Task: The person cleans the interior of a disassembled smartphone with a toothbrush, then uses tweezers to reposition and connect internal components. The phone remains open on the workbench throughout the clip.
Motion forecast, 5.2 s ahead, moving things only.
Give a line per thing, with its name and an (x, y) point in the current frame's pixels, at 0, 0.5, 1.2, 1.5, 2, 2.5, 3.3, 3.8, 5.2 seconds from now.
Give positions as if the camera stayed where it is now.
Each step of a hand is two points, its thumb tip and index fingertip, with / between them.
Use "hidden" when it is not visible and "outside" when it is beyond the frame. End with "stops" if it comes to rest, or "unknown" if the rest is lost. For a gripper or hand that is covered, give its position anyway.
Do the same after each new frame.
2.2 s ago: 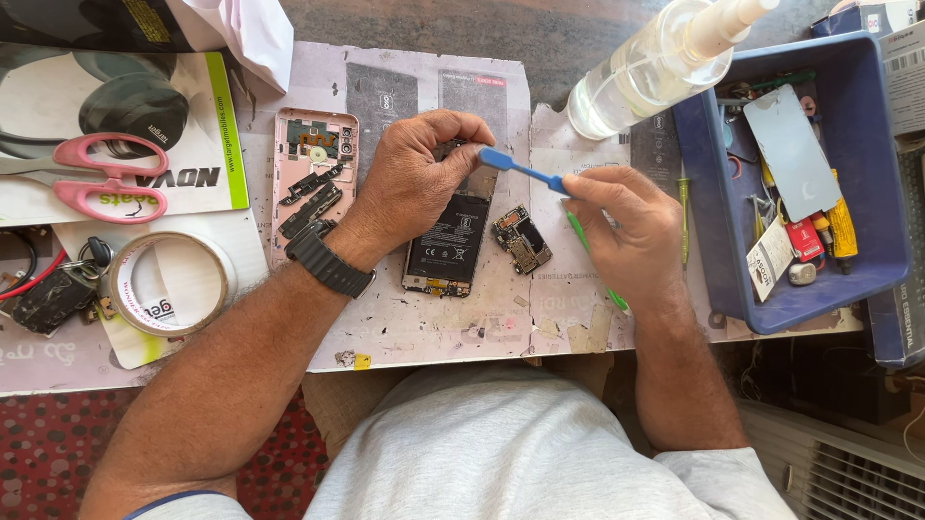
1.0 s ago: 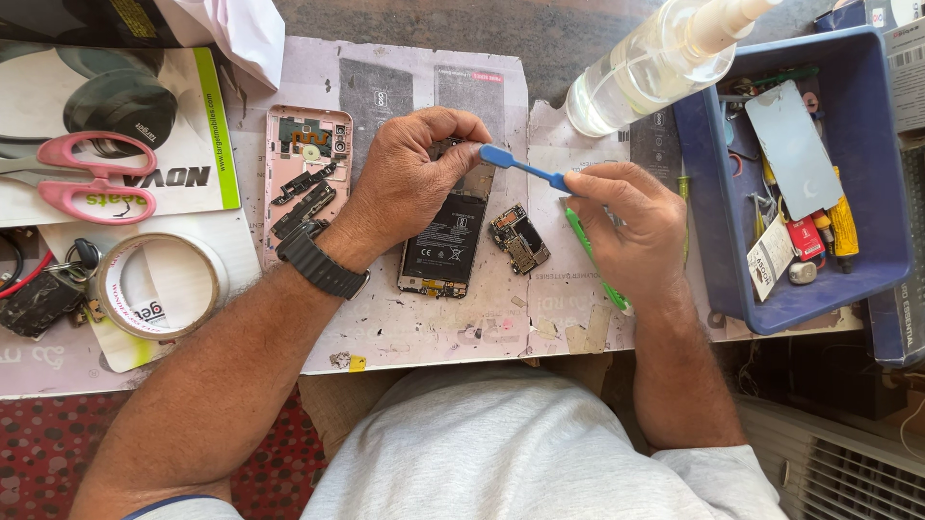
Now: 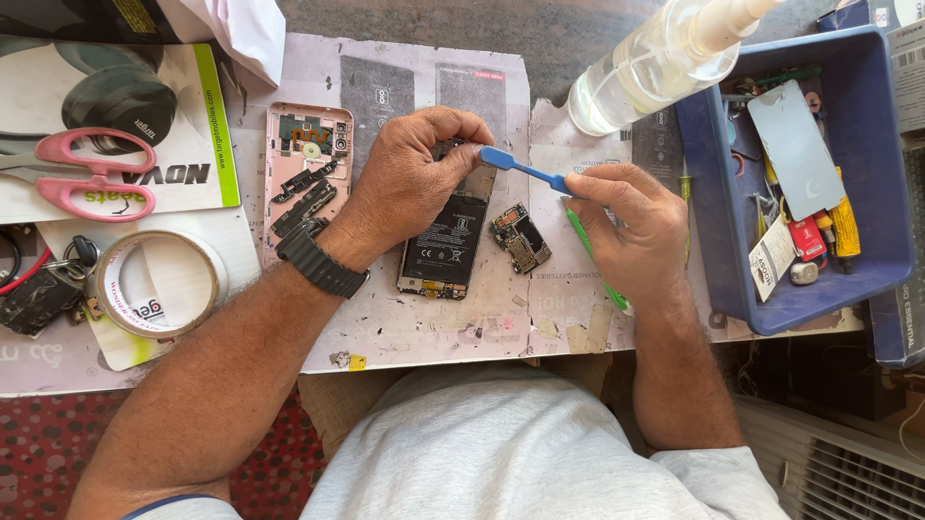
blue toothbrush: (559, 183) (556, 186) (556, 186) (554, 187) (553, 187) (551, 189) (549, 191) (552, 187) (580, 164)
opened smartphone chassis with black battery: (448, 220) (445, 221) (445, 222) (444, 222) (443, 221) (444, 223) (442, 223) (440, 222) (447, 195)
left hand: (481, 150)/(491, 144) (477, 149)/(486, 146) (479, 156)/(486, 148) (479, 155)/(486, 148) (476, 154)/(486, 147) (473, 156)/(484, 147) (472, 156)/(482, 147) (472, 155)/(479, 146) (444, 130)/(456, 83)
right hand: (565, 198)/(569, 180) (562, 200)/(567, 182) (562, 200)/(566, 182) (560, 199)/(563, 183) (559, 201)/(562, 183) (557, 202)/(560, 184) (555, 204)/(559, 186) (556, 199)/(564, 184) (574, 199)/(595, 172)

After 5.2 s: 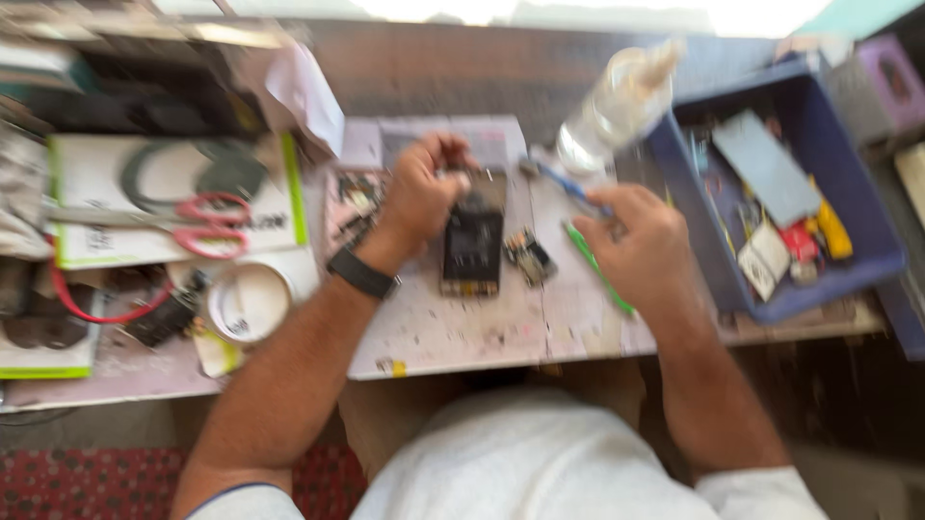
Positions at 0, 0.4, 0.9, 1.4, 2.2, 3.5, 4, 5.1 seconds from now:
opened smartphone chassis with black battery: (473, 231) (481, 221) (498, 207) (453, 168) (475, 184) (487, 211) stops
small phone motherboard: (529, 257) (529, 257) (529, 257) (529, 257) (533, 253) (540, 229) (547, 231) (539, 240)
left hand: (466, 180)/(473, 144) (465, 171)/(462, 134) (478, 182)/(480, 153) (450, 165)/(451, 151) (476, 184)/(474, 184) (479, 224)/(492, 183) (482, 230)/(493, 189) (478, 231)/(486, 189)
right hand: (577, 221)/(591, 198) (514, 264)/(519, 230) (521, 241)/(516, 235) (543, 260)/(560, 233) (531, 274)/(546, 233) (549, 245)/(540, 200) (553, 239)/(555, 192) (554, 237)/(538, 218)

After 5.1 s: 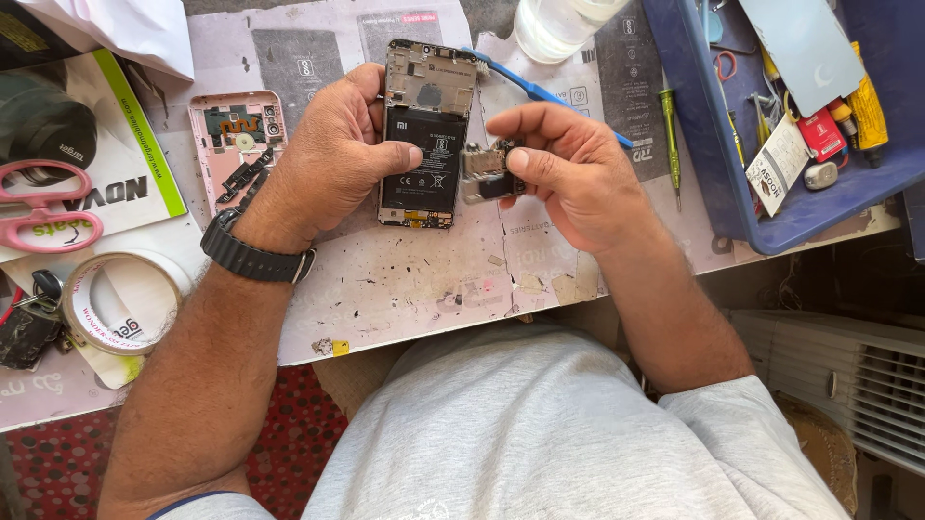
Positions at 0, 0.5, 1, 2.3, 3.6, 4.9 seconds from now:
opened smartphone chassis with black battery: (426, 136) (425, 135) (425, 134) (427, 137) (441, 149) (443, 146)
small phone motherboard: (494, 172) (538, 152) (539, 158) (495, 118) (458, 102) (468, 101)
left hand: (420, 156)/(427, 94) (420, 155)/(427, 94) (420, 154)/(429, 90) (424, 138)/(431, 92) (426, 155)/(441, 94) (426, 154)/(442, 94)
right hand: (517, 157)/(497, 130) (583, 155)/(519, 135) (601, 121)/(479, 110) (503, 112)/(506, 80) (508, 101)/(513, 72) (506, 89)/(517, 65)

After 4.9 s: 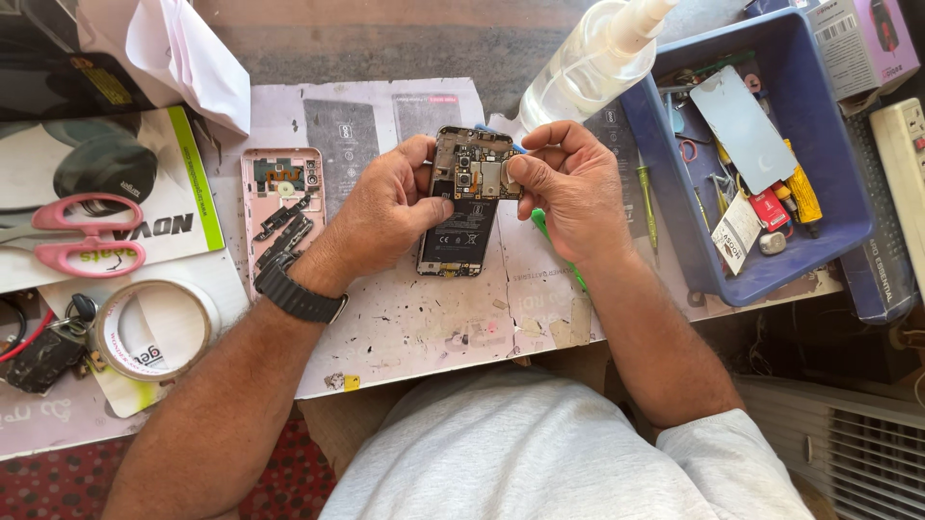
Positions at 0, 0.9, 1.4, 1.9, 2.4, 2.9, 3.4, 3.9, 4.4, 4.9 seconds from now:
opened smartphone chassis with black battery: (464, 204) (468, 205) (469, 206) (470, 206) (471, 206) (470, 206) (468, 207) (467, 209) (416, 211) (407, 203)
small phone motherboard: (486, 169) (487, 166) (482, 164) (486, 162) (484, 161) (482, 162) (481, 163) (479, 164) (432, 166) (431, 157)
left hand: (449, 210)/(465, 162) (454, 213)/(465, 165) (455, 212)/(466, 165) (457, 214)/(469, 163) (458, 213)/(470, 162) (456, 215)/(471, 163) (457, 214)/(468, 164) (455, 215)/(467, 166) (412, 214)/(425, 157) (389, 205)/(395, 164)
right hand: (519, 161)/(528, 143) (522, 160)/(532, 148) (525, 155)/(534, 145) (525, 152)/(537, 140) (518, 153)/(528, 134) (515, 159)/(526, 139) (510, 158)/(522, 142) (512, 160)/(523, 144) (460, 173)/(459, 156) (459, 161)/(461, 138)

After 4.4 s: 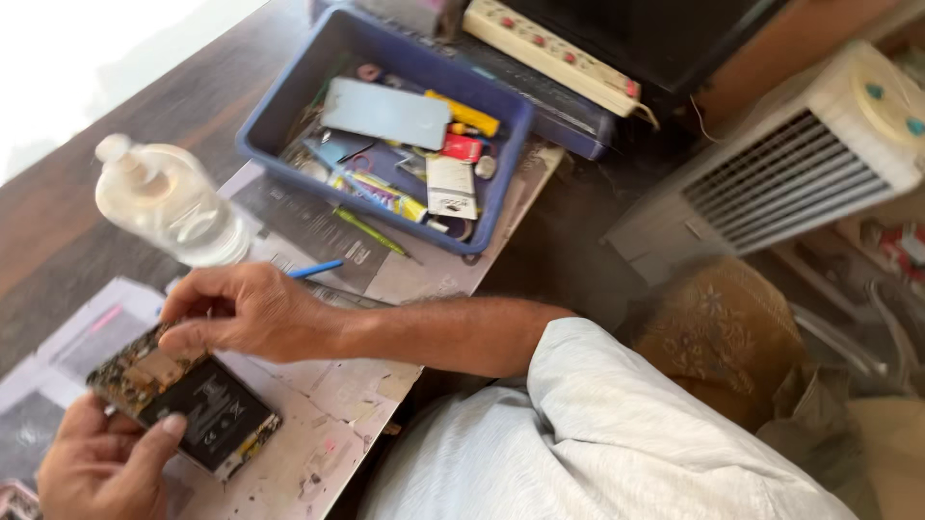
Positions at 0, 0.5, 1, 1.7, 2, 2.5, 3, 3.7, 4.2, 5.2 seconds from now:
opened smartphone chassis with black battery: (188, 403) (177, 402) (169, 405) (173, 393) (170, 373) (174, 372) (178, 375) (192, 365) (205, 376) (187, 386)
small phone motherboard: (149, 367) (132, 367) (121, 370) (149, 336) (150, 305) (146, 315) (153, 324) (148, 343) (171, 355) (158, 343)
left hand: (181, 412)/(152, 354) (155, 425)/(131, 385) (152, 429)/(126, 380) (158, 406)/(130, 338) (158, 380)/(112, 317) (159, 378)/(107, 319) (169, 381)/(136, 329) (189, 386)/(164, 362) (190, 394)/(181, 374) (180, 400)/(146, 349)
right hand: (182, 348)/(173, 331) (161, 346)/(151, 323) (161, 353)/(155, 329) (196, 323)/(198, 297) (169, 290)/(170, 272) (177, 295)/(172, 276) (185, 304)/(176, 282) (179, 317)/(174, 297) (191, 311)/(188, 297) (182, 322)/(171, 300)

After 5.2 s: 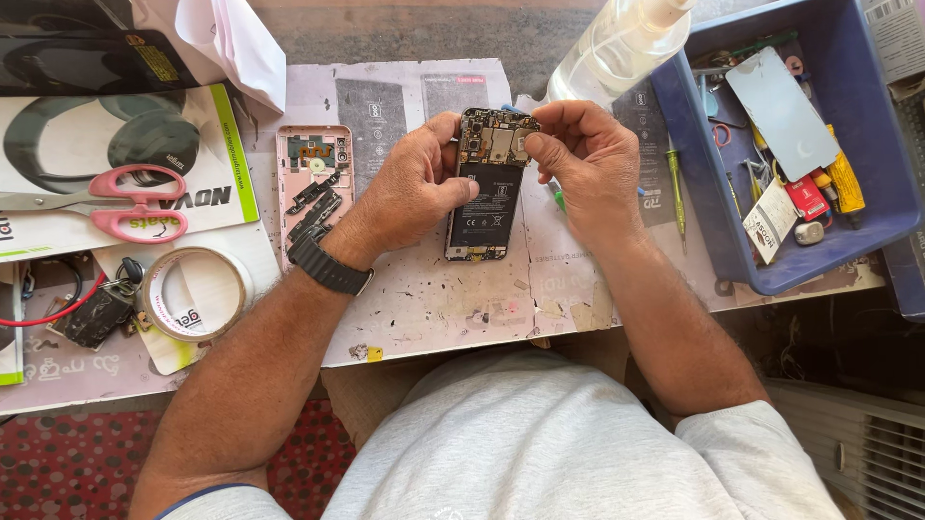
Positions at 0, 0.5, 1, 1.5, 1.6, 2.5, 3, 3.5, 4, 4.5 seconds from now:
small phone motherboard: (499, 140) (496, 144) (497, 148) (498, 145) (500, 145) (510, 156) (507, 142) (504, 143) (498, 147) (489, 143)
right hand: (528, 141)/(535, 120) (528, 146)/(537, 127) (532, 159)/(539, 135) (539, 154)/(547, 131) (545, 153)/(554, 131) (554, 146)/(568, 129) (548, 141)/(574, 123) (544, 141)/(573, 124) (533, 146)/(544, 116) (524, 175)/(532, 103)

